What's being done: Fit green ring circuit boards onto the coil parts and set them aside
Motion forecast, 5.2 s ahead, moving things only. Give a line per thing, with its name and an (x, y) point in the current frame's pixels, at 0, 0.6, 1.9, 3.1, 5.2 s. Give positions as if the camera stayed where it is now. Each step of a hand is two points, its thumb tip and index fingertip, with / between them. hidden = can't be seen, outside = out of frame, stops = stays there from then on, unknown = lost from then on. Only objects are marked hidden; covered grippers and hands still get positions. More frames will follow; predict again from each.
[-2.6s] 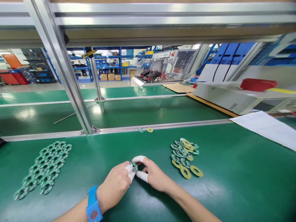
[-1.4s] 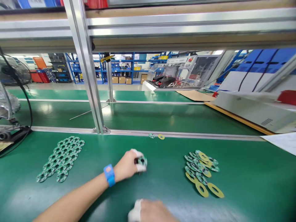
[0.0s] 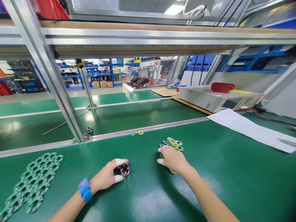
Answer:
black and red coil: (124, 170) hidden (116, 169) (116, 168) (93, 130)
green ring circuit board: hidden (125, 165) (118, 166) (116, 166) (93, 128)
left hand: (123, 178)/(128, 162) (126, 169)/(128, 168) (130, 173)/(122, 171) (126, 174)/(125, 178) (114, 188)/(124, 162)
right hand: (162, 157)/(158, 154) (129, 158)/(127, 160) (126, 173)/(122, 165) (127, 172)/(123, 164) (126, 183)/(119, 167)

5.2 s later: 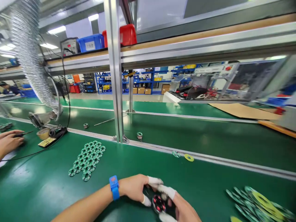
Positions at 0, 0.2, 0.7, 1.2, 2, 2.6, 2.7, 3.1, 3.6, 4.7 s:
black and red coil: (159, 204) (157, 200) (153, 197) (154, 196) (161, 198) (153, 194) (153, 194) (154, 194) (155, 193) (159, 193)
green ring circuit board: hidden hidden hidden outside (175, 194) (166, 190) (160, 191) (157, 188) (156, 187) (160, 189)
left hand: (149, 209)/(164, 186) (154, 213)/(163, 175) (158, 208)/(162, 197) (144, 197)/(159, 182) (163, 191)/(155, 200) (162, 208)/(149, 194) (161, 203)/(149, 194) (161, 203)/(149, 195) (161, 205)/(150, 195) (150, 196)/(152, 206)
right hand: (163, 213)/(155, 187) (164, 213)/(156, 186) (153, 219)/outside outside (166, 203)/(163, 187) (161, 201)/(158, 189) (157, 204)/(155, 191) (156, 202)/(153, 187) (157, 200)/(153, 186) (159, 203)/(153, 186)

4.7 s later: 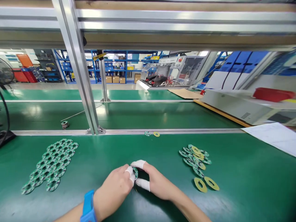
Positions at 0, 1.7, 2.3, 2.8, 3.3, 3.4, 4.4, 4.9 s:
black and red coil: (135, 175) (114, 137) stops
green ring circuit board: (135, 173) (113, 133) stops
sheet of green ring boards: (52, 165) (59, 161) (102, 183) stops
left hand: (128, 177)/(131, 185) (65, 153)/(57, 149) (107, 164)/(98, 156) outside/(166, 193) outside outside outside unknown

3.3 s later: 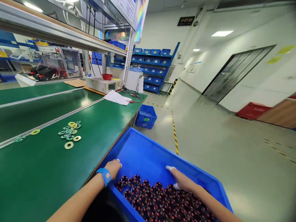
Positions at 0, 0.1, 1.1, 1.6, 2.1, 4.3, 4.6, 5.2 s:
bunch of black and red coils: hidden hidden (132, 158) (111, 152) (81, 144) (4, 198) (11, 202) (11, 202)
left hand: (115, 178)/(121, 173) (115, 188)/(123, 172) (129, 170)/(127, 149) unknown
right hand: (177, 183)/(166, 167) (176, 190)/(162, 172) (136, 166)/(131, 145) unknown

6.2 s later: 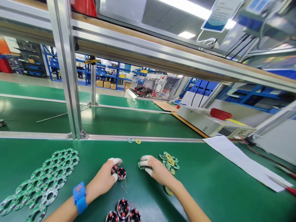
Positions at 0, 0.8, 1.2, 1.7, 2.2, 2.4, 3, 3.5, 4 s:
green ring circuit board: (141, 165) (131, 164) (123, 172) stops
left hand: (115, 176)/(122, 163) (124, 184)/(118, 174) (125, 177)/(119, 174) (124, 177)/(118, 174) (123, 178)/(118, 174) (124, 178)/(119, 173) (117, 178)/(121, 182) (117, 179)/(123, 179) (126, 179)/(121, 176)
right hand: (148, 167)/(140, 166) (132, 170)/(129, 162) (125, 177)/(120, 168) (124, 177)/(121, 168) (124, 177)/(119, 171) (124, 177)/(119, 168) (125, 178)/(120, 167) (126, 179)/(119, 168) (123, 178)/(120, 173)

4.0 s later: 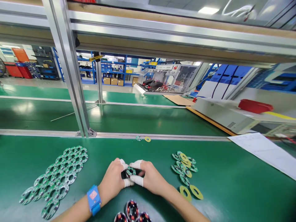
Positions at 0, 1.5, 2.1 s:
left hand: (135, 179)/(129, 175) (129, 183)/(132, 183) (137, 180)/(134, 174)
right hand: (131, 178)/(128, 173) (138, 180)/(130, 168) (136, 170)/(134, 173)

